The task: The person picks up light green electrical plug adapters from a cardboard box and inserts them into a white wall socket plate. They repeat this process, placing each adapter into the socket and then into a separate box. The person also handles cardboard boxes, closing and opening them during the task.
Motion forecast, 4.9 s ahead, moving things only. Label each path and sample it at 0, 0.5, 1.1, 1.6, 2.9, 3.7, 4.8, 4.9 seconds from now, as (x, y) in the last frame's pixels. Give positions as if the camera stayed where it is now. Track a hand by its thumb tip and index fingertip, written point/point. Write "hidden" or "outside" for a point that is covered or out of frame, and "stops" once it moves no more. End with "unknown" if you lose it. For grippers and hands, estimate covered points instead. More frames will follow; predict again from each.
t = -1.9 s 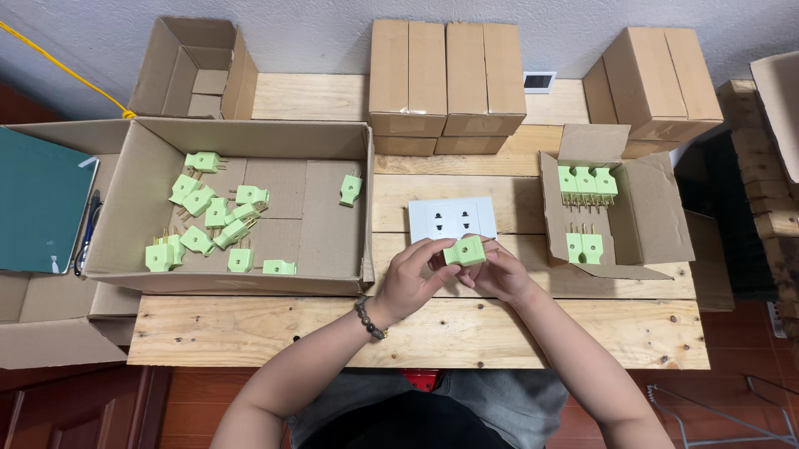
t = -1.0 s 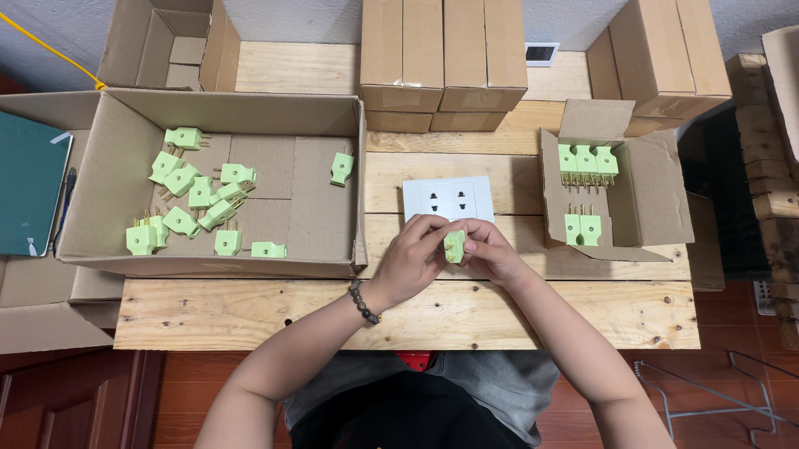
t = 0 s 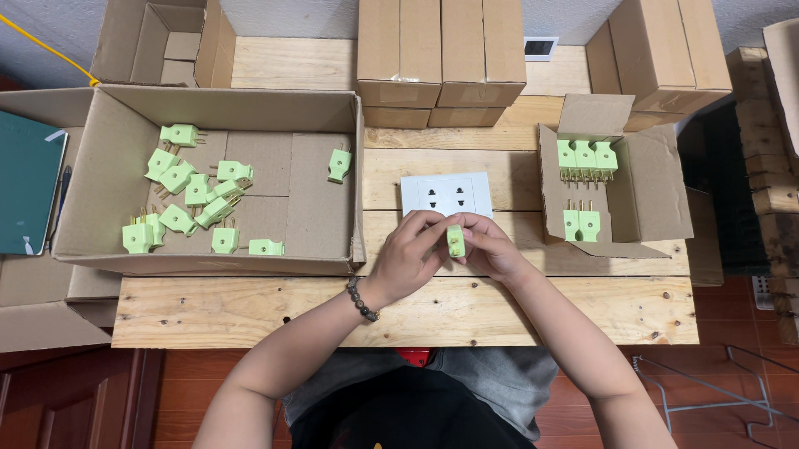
right hand: (461, 230)/(452, 236) (464, 236)/(445, 230) (466, 234)/(444, 226) (463, 239)/(446, 226) (484, 218)/(457, 230) (483, 226)/(474, 244) (494, 225)/(467, 229) (494, 227)/(468, 233)

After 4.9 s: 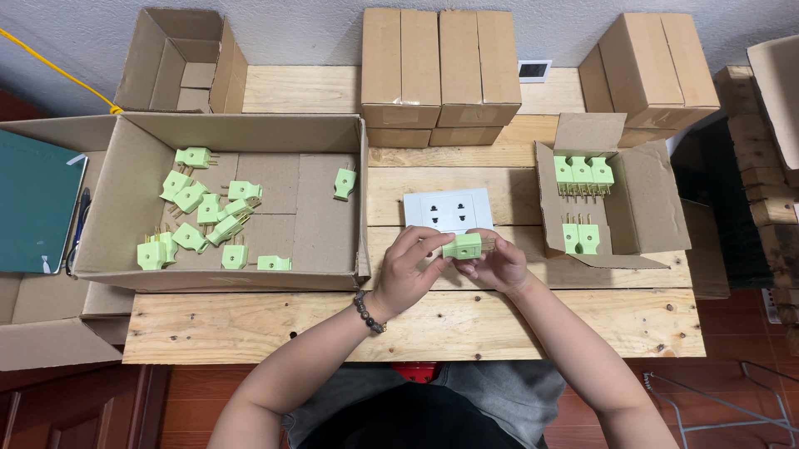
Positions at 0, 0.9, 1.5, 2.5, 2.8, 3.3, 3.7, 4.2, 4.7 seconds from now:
left hand: (446, 253)/(452, 235) (451, 257)/(449, 231) (454, 258)/(454, 230) (451, 255)/(451, 229) (466, 262)/(465, 227) (466, 265)/(456, 236) (466, 271)/(457, 246) (462, 266)/(456, 235) (467, 273)/(460, 248)
right hand: (497, 239)/(471, 245) (495, 239)/(469, 241) (491, 240)/(467, 238) (477, 251)/(472, 245) (480, 250)/(470, 241) (473, 257)/(454, 248) (470, 255)/(439, 244) (469, 258)/(445, 251) (468, 267)/(445, 243)

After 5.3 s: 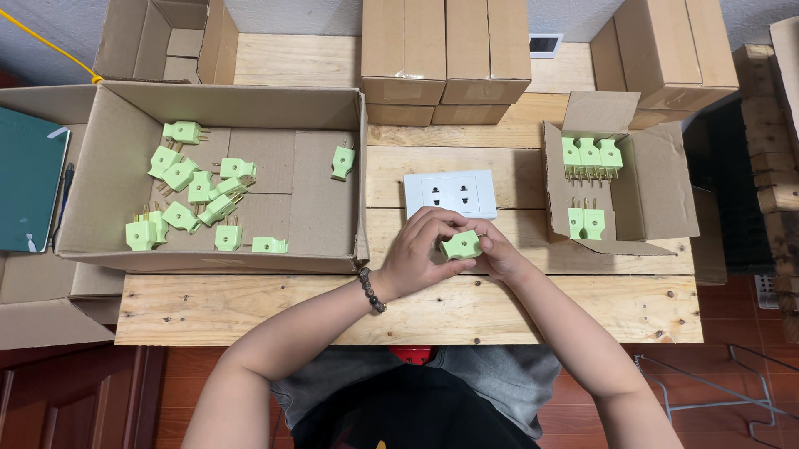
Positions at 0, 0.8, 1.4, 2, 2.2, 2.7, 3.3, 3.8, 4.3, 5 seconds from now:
light green plug adapter: (462, 244) (461, 232) (463, 228) (452, 190) (454, 187) (457, 177) (462, 163) (448, 182) (438, 197) (477, 260)
left hand: (474, 260)/(455, 237) (459, 249)/(455, 216) (461, 245)/(459, 226) (444, 201)/(447, 181) (469, 189)/(468, 193) (467, 203)/(463, 197) (464, 170)/(475, 157) (441, 191)/(442, 190) (437, 212)/(431, 178) (482, 276)/(482, 247)
right hand: (482, 240)/(451, 238) (475, 240)/(471, 229) (480, 239)/(467, 215) (449, 225)/(484, 165) (449, 225)/(480, 169) (449, 225)/(471, 176) (446, 222)/(470, 174) (445, 223)/(469, 173) (445, 222)/(469, 174) (482, 255)/(472, 232)

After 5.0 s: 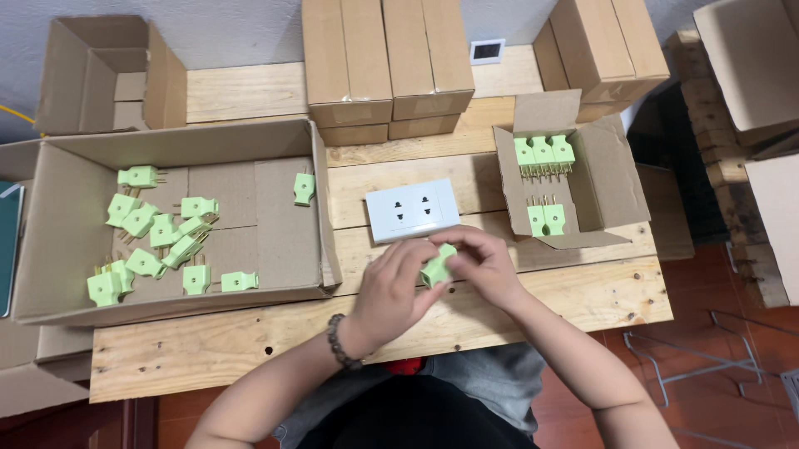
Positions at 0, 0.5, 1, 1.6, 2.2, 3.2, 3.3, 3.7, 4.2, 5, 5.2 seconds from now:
light green plug adapter: (438, 266) (592, 168) (567, 210) stops
light green plug adapter: (303, 188) (303, 188) (303, 188) (303, 188) (303, 188) (304, 182) (302, 182) (278, 152) (451, 236) (434, 236) (437, 230)
left hand: (445, 281)/(440, 253) (460, 294)/(464, 264) (455, 292)/(466, 274) (454, 296)/(467, 278) (331, 309)/(312, 266) (297, 197)/(286, 190) (290, 196)/(283, 193) (279, 171)/(257, 170) (441, 251)/(442, 225) (424, 245)/(420, 223) (421, 235)/(423, 207)
right hand: (445, 259)/(433, 238) (601, 181)/(594, 149) (575, 205)/(567, 195) (579, 214)/(563, 183) (393, 351)/(381, 305) (392, 356)/(381, 310) (392, 356)/(381, 310) (401, 362)/(386, 320) (486, 217)/(445, 214) (472, 233)/(446, 223) (470, 241)/(454, 215)

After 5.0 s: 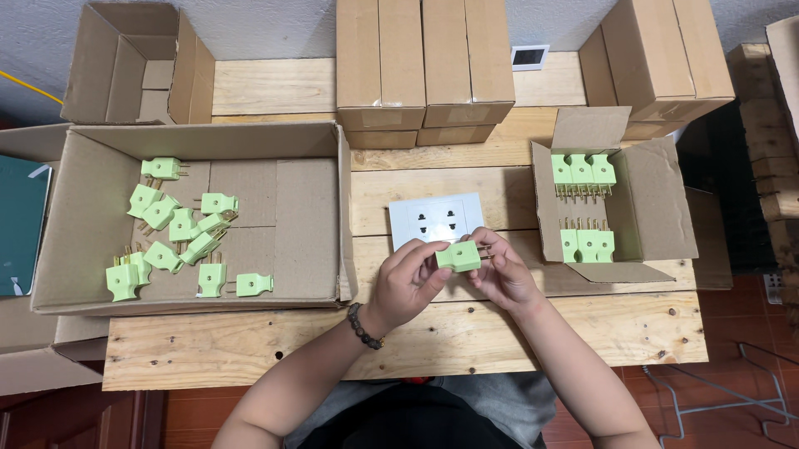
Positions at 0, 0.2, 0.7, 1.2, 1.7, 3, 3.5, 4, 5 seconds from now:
left hand: (449, 269)/(446, 245) (446, 257)/(451, 229) (444, 256)/(443, 226) (447, 254)/(449, 230) (446, 256)/(454, 229) (453, 267)/(456, 240) (449, 258)/(457, 236) (447, 256)/(458, 237) (461, 271)/(445, 243)
right hand: (499, 257)/(471, 242) (497, 265)/(481, 235) (498, 256)/(486, 238) (497, 252)/(482, 227) (479, 277)/(474, 240) (462, 270)/(474, 238) (468, 255)/(480, 244) (469, 257)/(478, 240) (464, 259)/(468, 244)

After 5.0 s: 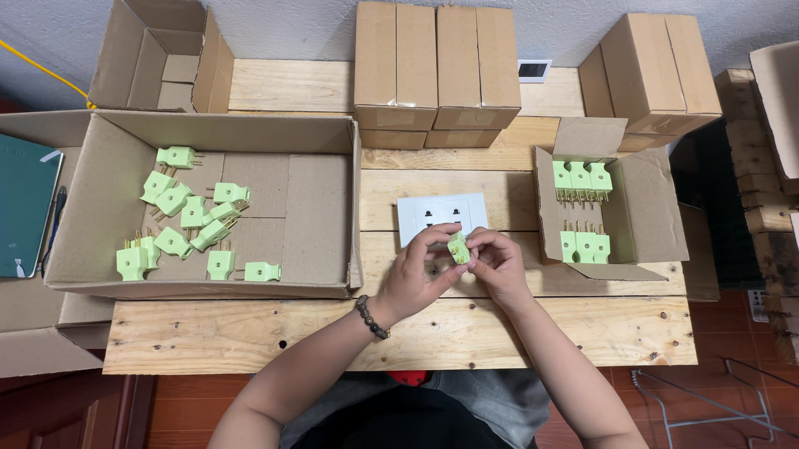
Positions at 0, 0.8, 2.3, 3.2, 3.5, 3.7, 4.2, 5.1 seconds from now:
light green plug adapter: (458, 247) (456, 254) (461, 279) hidden hidden hidden (470, 197) hidden
left hand: (464, 266)/(450, 239) (462, 267)/(453, 243) (475, 303)/(462, 250) (471, 207)/(473, 207) (469, 216)/(471, 215) (461, 229)/(459, 213) (480, 217)/(466, 184) (442, 211)/(443, 211)
right hand: (465, 259)/(470, 245) (470, 259)/(472, 253) (462, 241)/(483, 203) (441, 249)/(462, 197) (448, 249)/(461, 210) (443, 247)/(460, 198) (444, 244)/(462, 195) (442, 241)/(459, 191)

